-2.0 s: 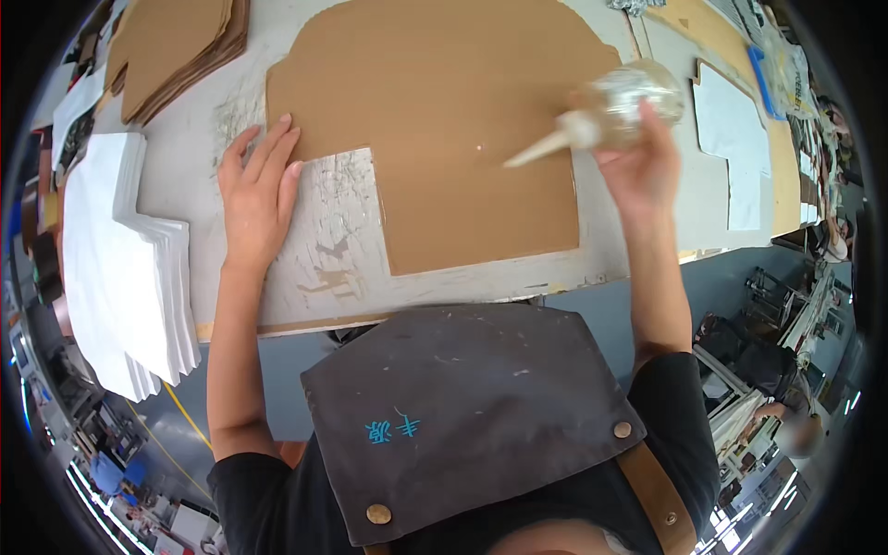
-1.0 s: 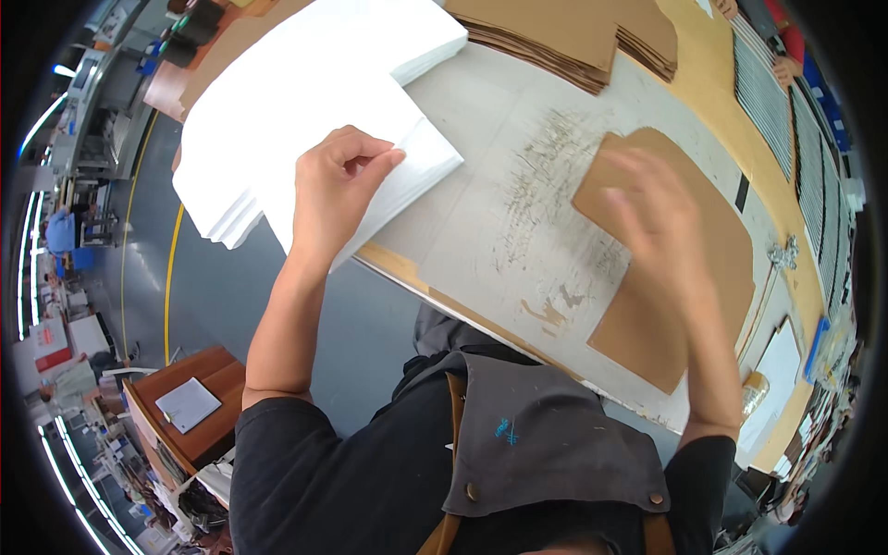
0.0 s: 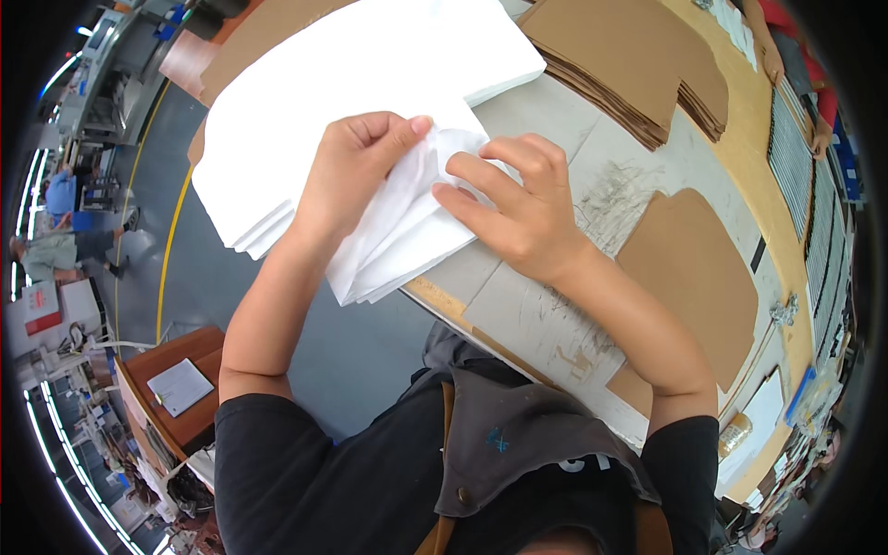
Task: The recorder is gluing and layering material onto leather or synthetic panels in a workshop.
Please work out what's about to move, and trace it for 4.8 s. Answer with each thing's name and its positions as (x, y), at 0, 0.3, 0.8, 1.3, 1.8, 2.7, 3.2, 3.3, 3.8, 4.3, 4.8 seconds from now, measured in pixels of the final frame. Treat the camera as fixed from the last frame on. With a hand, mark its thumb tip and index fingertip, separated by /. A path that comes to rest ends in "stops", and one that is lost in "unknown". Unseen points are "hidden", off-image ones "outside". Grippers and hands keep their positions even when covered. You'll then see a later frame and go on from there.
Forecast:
white T-shaped lining sheet: (375, 108) (377, 129) (367, 132) (343, 119) (339, 128) (338, 116) (334, 112) (336, 113) (342, 117) (342, 108) (353, 107)
left hand: (426, 118)/(418, 157) (405, 88)/(397, 131) (438, 117)/(422, 137) (284, 100)/(279, 103) (296, 92)/(282, 86) (272, 90)/(253, 75) (345, 161)/(342, 149) (340, 162)/(338, 145) (252, 235)/(244, 204) (225, 241)/(227, 224) (216, 229)/(217, 212)
right hand: (465, 204)/(459, 193) (444, 266)/(437, 246) (471, 115)/(482, 79) (408, 31)/(415, 40) (422, 130)/(380, 93) (412, 145)/(392, 122) (386, 152)/(371, 132) (383, 143)/(368, 129) (539, 73)/(519, 54) (534, 47)/(516, 39) (511, 31)/(505, 32)

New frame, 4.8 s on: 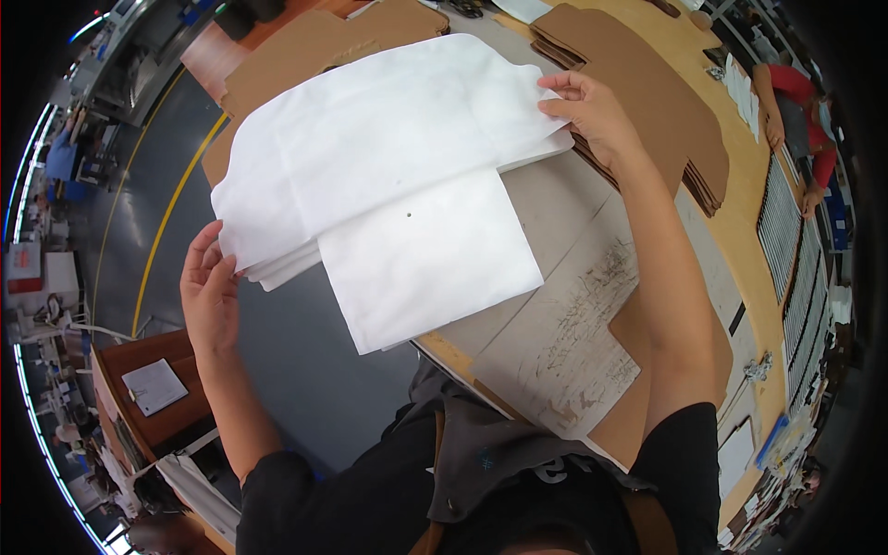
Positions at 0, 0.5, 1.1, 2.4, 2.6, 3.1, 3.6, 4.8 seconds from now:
white T-shaped lining sheet: (391, 155) (391, 149) (649, 299) (675, 372) (673, 371) (671, 371) (658, 364) (681, 373)
left hand: (226, 247)/(228, 229) (218, 222)/(221, 189) (501, 251)/(536, 194) (635, 278)/(646, 263) (634, 279)/(645, 264) (634, 277)/(641, 263) (605, 258)/(616, 238) (632, 405)/(679, 377)
right hand: (544, 96)/(537, 94) (527, 68)/(511, 59) (761, 305)/(769, 279) (728, 411)/(737, 400) (726, 409)/(735, 399) (723, 409)/(732, 399) stops

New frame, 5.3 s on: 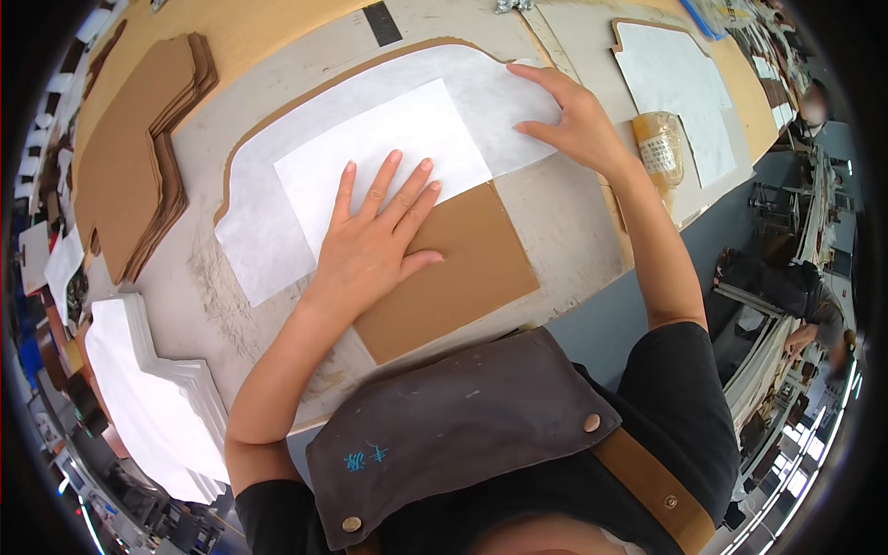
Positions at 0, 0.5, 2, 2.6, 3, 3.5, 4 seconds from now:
left hand: (433, 259)/(435, 187) (423, 222)/(419, 147) (279, 210)/(241, 168) (207, 280)/(185, 257) (267, 312)/(253, 288) (287, 203)/(273, 179) (292, 172)/(282, 172)
right hand: (523, 124)/(512, 69) (549, 118)/(532, 77) (477, 97)/(463, 52) (524, 86)/(508, 41) (494, 118)/(477, 71) (436, 123)/(414, 89) (413, 108)/(397, 69)

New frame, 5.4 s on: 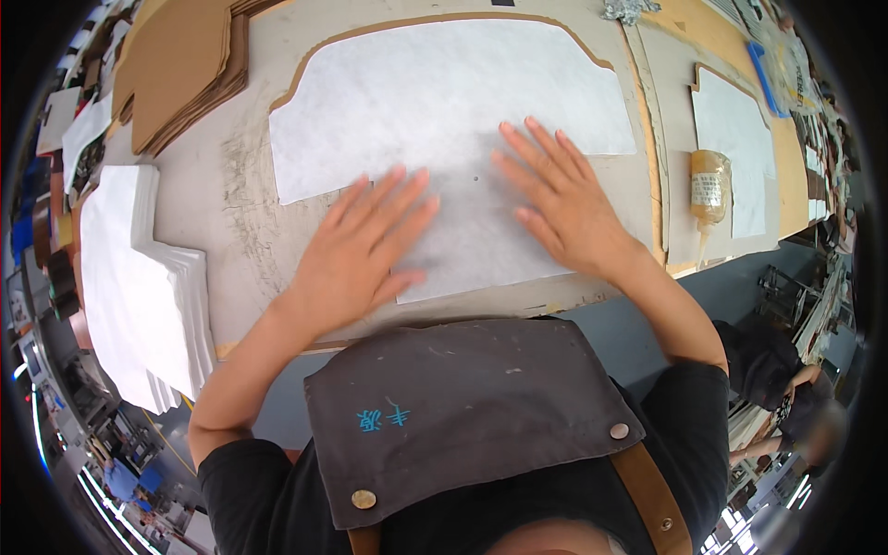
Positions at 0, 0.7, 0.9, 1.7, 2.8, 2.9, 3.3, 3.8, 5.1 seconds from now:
left hand: (417, 284)/(429, 203) (395, 114)/(371, 61) (393, 98)/(380, 54) (368, 106)/(350, 57) (305, 90)/(303, 99) (300, 94)/(302, 99) (295, 107)/(296, 98) (283, 96)/(289, 100) (280, 126)/(279, 120)
right hand: (515, 212)/(496, 160) (500, 92)/(486, 47) (489, 79)/(480, 35) (527, 75)/(522, 34) (595, 49)/(595, 48) (596, 49)/(596, 49) (606, 55)/(603, 54) (609, 59)/(606, 58) (333, 128)/(302, 122)

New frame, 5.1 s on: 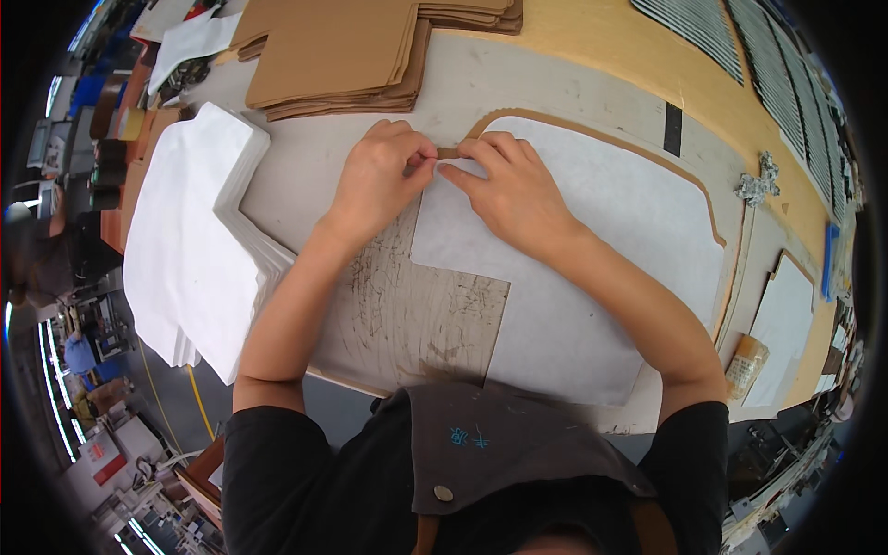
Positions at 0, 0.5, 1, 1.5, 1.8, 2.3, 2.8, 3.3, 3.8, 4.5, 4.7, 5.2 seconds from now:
left hand: (426, 161)/(427, 154) (425, 163)/(427, 158) (418, 159)/(420, 153) (433, 155)/(424, 147) (439, 145)/(446, 131) (465, 135)/(462, 119) (467, 120)/(457, 106) (481, 114)/(471, 99) (480, 107)/(478, 89) (462, 106)/(461, 108) (429, 138)/(426, 137) (408, 175)/(415, 147)
right hand: (476, 190)/(450, 169) (474, 193)/(447, 173) (472, 192)/(447, 174) (474, 191)/(449, 173) (501, 181)/(469, 153) (560, 194)/(538, 157) (687, 253)/(711, 226) (686, 252)/(703, 226) (687, 239)/(698, 209) (719, 225)/(711, 225) (702, 222)/(701, 219) (709, 242)/(705, 250)

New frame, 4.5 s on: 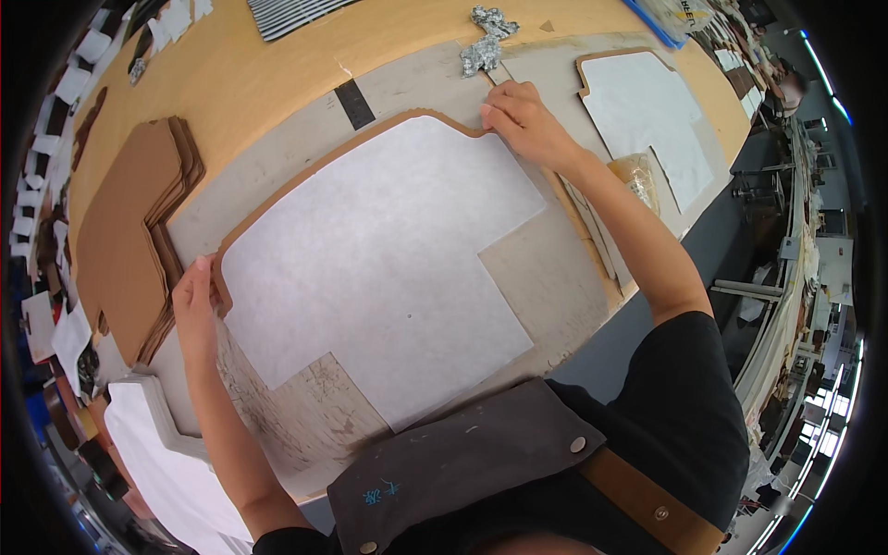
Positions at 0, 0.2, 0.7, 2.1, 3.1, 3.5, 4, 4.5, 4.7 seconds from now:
clear glue bottle with nozzle: (635, 182) (635, 182) (635, 182) (635, 182) (632, 192) (629, 218) (656, 219) (251, 229) (187, 271)
brown T-shaped leather panel: (386, 272) (384, 271) (384, 274) (647, 119) (660, 118) stops
white T-shaped lining sheet: (387, 276) (386, 275) (386, 279) (647, 121) (661, 122) stops
brown T-shaped leather panel: (122, 225) (122, 225) (122, 225) (122, 225) (113, 254) (110, 254) (316, 287) (349, 297) (331, 321)
left hand: (217, 261)/(221, 260) (227, 295)/(227, 294) (234, 334)/(225, 310) (595, 116)/(592, 127) (168, 280)/(161, 276) (160, 273)/(158, 277) (451, 322)/(446, 314) (446, 334)/(436, 315) (329, 351)/(303, 330)
right hand: (484, 113)/(483, 119) (462, 130)/(465, 126) (481, 140)/(491, 145) (684, 87)/(685, 101) (616, 163)/(631, 127) (623, 167)/(619, 131) (666, 135)/(613, 107) (354, 74)/(329, 73) (237, 189)/(237, 160)

